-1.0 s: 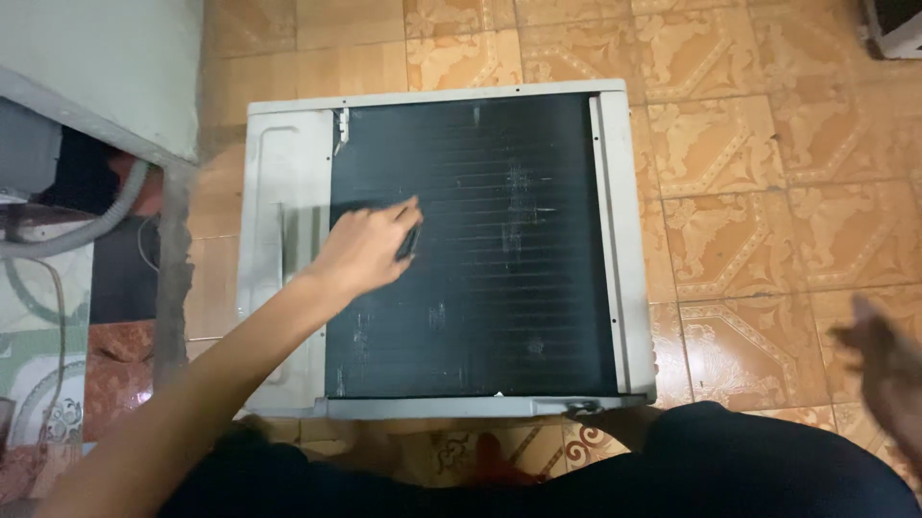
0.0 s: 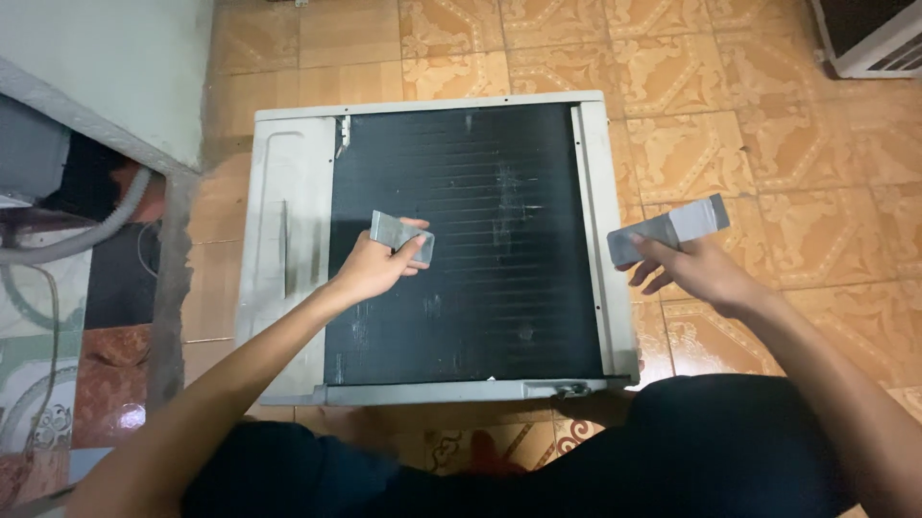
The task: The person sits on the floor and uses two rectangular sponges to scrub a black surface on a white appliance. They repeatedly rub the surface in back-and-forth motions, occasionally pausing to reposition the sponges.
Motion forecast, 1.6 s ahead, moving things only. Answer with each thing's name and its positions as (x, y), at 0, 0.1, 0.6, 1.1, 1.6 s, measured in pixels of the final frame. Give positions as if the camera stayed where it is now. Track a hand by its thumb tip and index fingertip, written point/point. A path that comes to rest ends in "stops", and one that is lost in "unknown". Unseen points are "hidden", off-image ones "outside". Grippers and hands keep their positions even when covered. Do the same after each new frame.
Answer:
small light gray rectangular scrubber: (402, 239) (402, 236) (369, 212) (418, 221) (507, 174)
long two-tone gray rectangular scrubber: (668, 230) (676, 223) (674, 202) (614, 186) (600, 192)
left hand: (418, 243)/(425, 226) (418, 240)/(425, 221) (394, 214)/(398, 198) (428, 208)/(446, 209) (520, 176)/(527, 175)
right hand: (638, 241)/(630, 255) (645, 234)/(638, 240) (647, 214)/(650, 214) (592, 196)/(592, 195) (580, 195)/(579, 189)

